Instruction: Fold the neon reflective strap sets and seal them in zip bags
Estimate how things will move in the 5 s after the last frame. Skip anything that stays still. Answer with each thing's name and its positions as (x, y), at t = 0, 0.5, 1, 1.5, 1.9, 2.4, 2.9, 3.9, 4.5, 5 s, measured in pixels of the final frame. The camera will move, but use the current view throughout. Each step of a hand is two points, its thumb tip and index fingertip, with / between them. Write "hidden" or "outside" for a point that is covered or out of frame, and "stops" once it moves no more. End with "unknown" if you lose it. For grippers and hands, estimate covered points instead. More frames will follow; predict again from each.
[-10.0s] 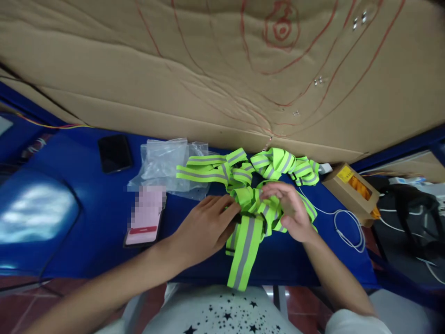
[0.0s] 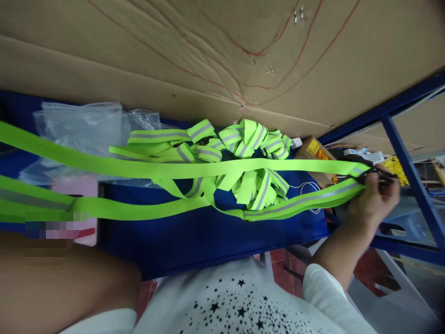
neon reflective strap set with black buckle: (202, 184) (205, 189) (217, 185) (234, 172) (236, 172) (247, 168) (275, 133) (245, 163) (244, 173) (260, 162)
right hand: (368, 177)/(374, 166) (381, 157)/(380, 159) (330, 133)/(332, 93) (266, 128)/(256, 88) (248, 167)/(248, 104) (266, 150)/(255, 122) (309, 98)/(298, 50) (275, 114)/(264, 129) (238, 166)/(235, 115) (281, 113)/(269, 118)

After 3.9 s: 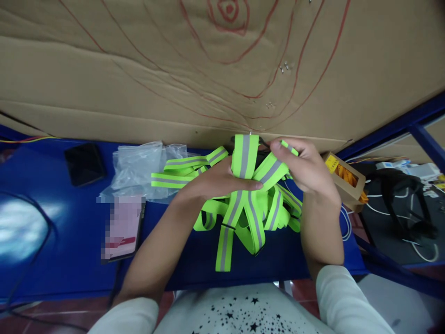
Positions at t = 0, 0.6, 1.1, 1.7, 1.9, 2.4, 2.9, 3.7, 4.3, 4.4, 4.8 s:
neon reflective strap set with black buckle: (247, 186) (246, 195) (256, 187) (249, 191) (248, 188) (264, 180) (250, 181) (250, 185) (270, 176) (269, 176) (254, 176)
left hand: (266, 188)/(267, 166) (263, 193)/(263, 176) (278, 205)/(284, 211) (269, 194)/(270, 203) (261, 194)/(258, 194) (273, 208)/(282, 212) (263, 202)/(259, 197) (261, 207)/(252, 207) (275, 209)/(277, 216) (273, 208)/(276, 216) (272, 198)/(272, 194)
right hand: (267, 145)/(262, 155) (239, 190)/(238, 147) (267, 147)/(265, 147) (248, 166)/(239, 152) (237, 188)/(233, 152) (269, 148)/(261, 149) (242, 192)/(235, 156) (246, 202)/(231, 164) (270, 162)/(263, 155) (268, 158)/(260, 151) (248, 184)/(242, 153)

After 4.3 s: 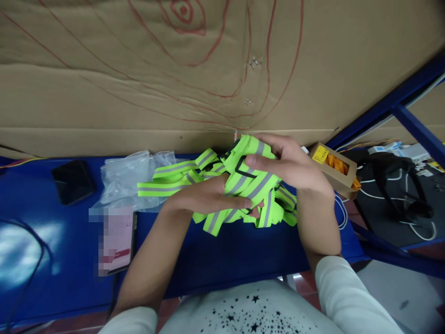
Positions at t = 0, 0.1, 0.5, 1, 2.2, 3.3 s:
neon reflective strap set with black buckle: (248, 173) (248, 174) (237, 175) (240, 167) (289, 128) (248, 173)
left hand: (257, 207)/(261, 213) (255, 205)/(260, 213) (255, 195)/(257, 191) (253, 196)/(258, 192) (233, 161)/(230, 163) (250, 197)/(249, 192)
right hand: (243, 160)/(240, 153) (241, 156)/(237, 149) (230, 184)/(224, 153) (234, 158)/(233, 151) (298, 117)/(300, 90) (245, 144)/(238, 150)

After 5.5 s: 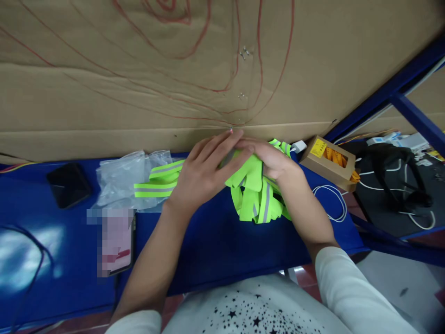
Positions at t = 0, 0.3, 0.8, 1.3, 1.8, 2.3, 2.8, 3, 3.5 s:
neon reflective strap set with black buckle: (243, 169) (243, 166) (229, 154) (210, 147) (213, 149) (175, 139) (194, 142) (189, 138) (204, 142)
left hand: (228, 164)/(256, 147) (227, 163)/(251, 149) (224, 151)/(227, 130) (232, 156)/(220, 130) (223, 149)/(228, 140) (170, 115)/(193, 121) (189, 129)/(207, 123) (193, 135)/(203, 123) (211, 133)/(219, 130)
right hand: (231, 141)/(224, 148) (235, 129)/(221, 141) (219, 148)/(226, 109) (216, 151)/(210, 147) (225, 149)/(206, 140) (206, 166)/(208, 161) (234, 142)/(227, 141) (237, 142)/(232, 148) (233, 144)/(234, 142)

